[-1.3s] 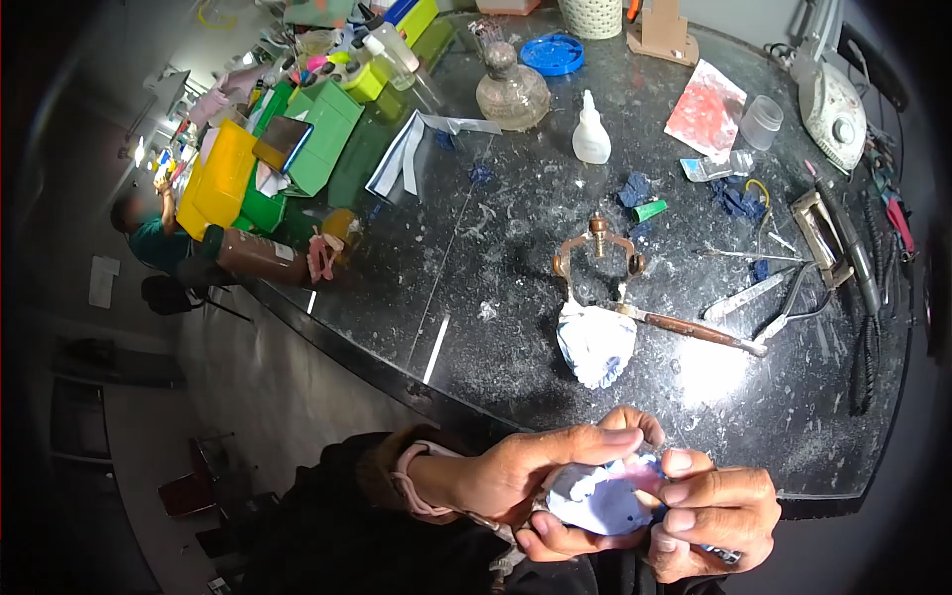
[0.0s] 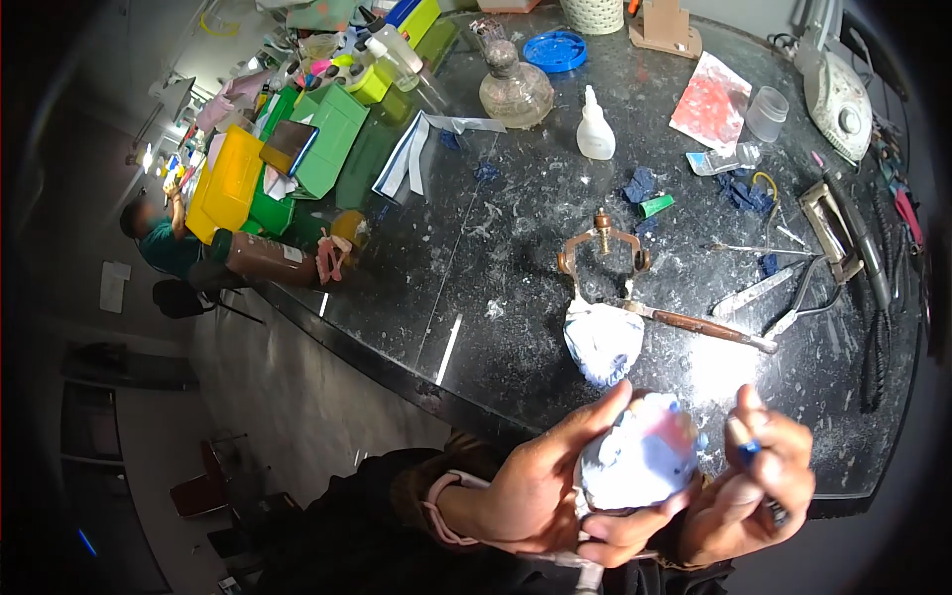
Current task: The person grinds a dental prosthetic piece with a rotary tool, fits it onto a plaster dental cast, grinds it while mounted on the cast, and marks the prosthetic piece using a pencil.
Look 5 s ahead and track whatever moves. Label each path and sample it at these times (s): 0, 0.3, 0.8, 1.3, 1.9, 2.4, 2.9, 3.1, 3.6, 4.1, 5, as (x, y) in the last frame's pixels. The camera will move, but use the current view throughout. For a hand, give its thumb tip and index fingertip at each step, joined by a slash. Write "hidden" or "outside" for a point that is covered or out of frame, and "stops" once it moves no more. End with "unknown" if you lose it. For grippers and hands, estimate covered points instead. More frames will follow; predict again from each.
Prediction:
plaster dental cast on metal articulator arm: (640, 455) (642, 441) (637, 438) (634, 442) (637, 505) (642, 505) (647, 503) (650, 501) (656, 484) (635, 480) (609, 495)
blue pencil: (760, 476) (768, 450) (766, 445) (765, 448) (723, 503) (721, 507) (730, 507) (741, 501) (739, 483) (777, 385) (733, 367)
pink dental prosthetic piece: (674, 431) (674, 412) (668, 407) (669, 421) (663, 476) (663, 478) (668, 477) (672, 475) (680, 459) (669, 465) (600, 492)
left hand: (603, 385)/(688, 453) (604, 378)/(703, 412) (596, 381)/(699, 416) (598, 374)/(695, 432) (634, 433)/(681, 507) (636, 433)/(684, 497) (640, 431)/(690, 501) (640, 433)/(689, 507) (629, 422)/(695, 498) (613, 413)/(671, 446) (600, 442)/(622, 428)
right hand: (752, 498)/(764, 461) (772, 463)/(770, 426) (771, 456)/(767, 413) (772, 459)/(771, 417) (674, 515)/(694, 490) (670, 496)/(685, 494) (682, 499)/(696, 499) (698, 505)/(709, 500) (719, 496)/(725, 471) (788, 392)/(793, 372) (635, 491)/(657, 463)

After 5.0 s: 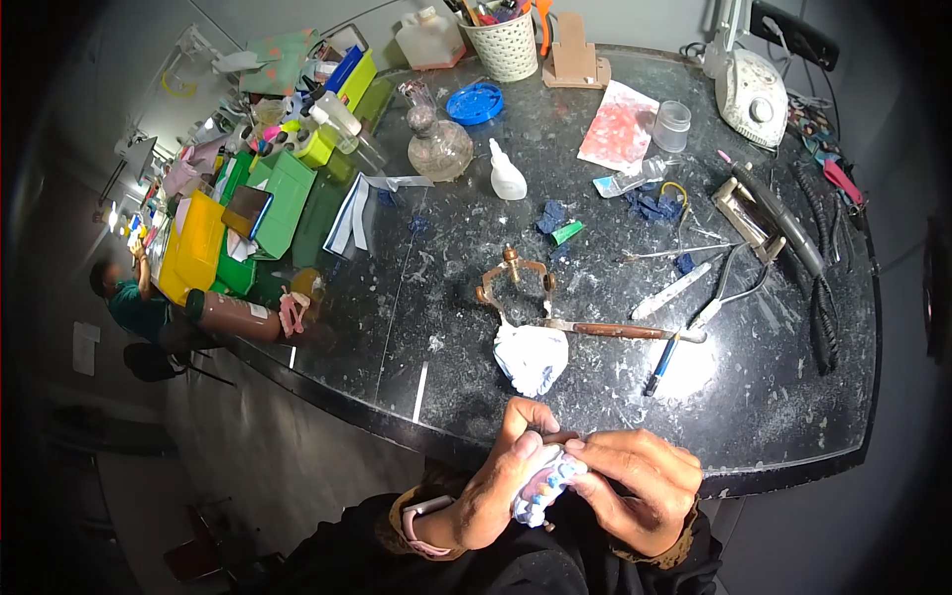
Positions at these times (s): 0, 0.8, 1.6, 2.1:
plaster dental cast on metal articulator arm: (544, 482) (506, 459) (504, 465) (486, 537)
pink dental prosthetic piece: (538, 482) (498, 450) (515, 454) (495, 520)
small blue-white plaster fragment: hidden (619, 397) (616, 376) (616, 376)
left hand: (526, 436)/(552, 426) (471, 409)/(518, 406) (479, 461)/(491, 404) (505, 567)/(481, 501)
right hand: (567, 476)/(578, 447) (619, 415)/(630, 390) (556, 462)/(591, 420) (505, 556)/(534, 512)

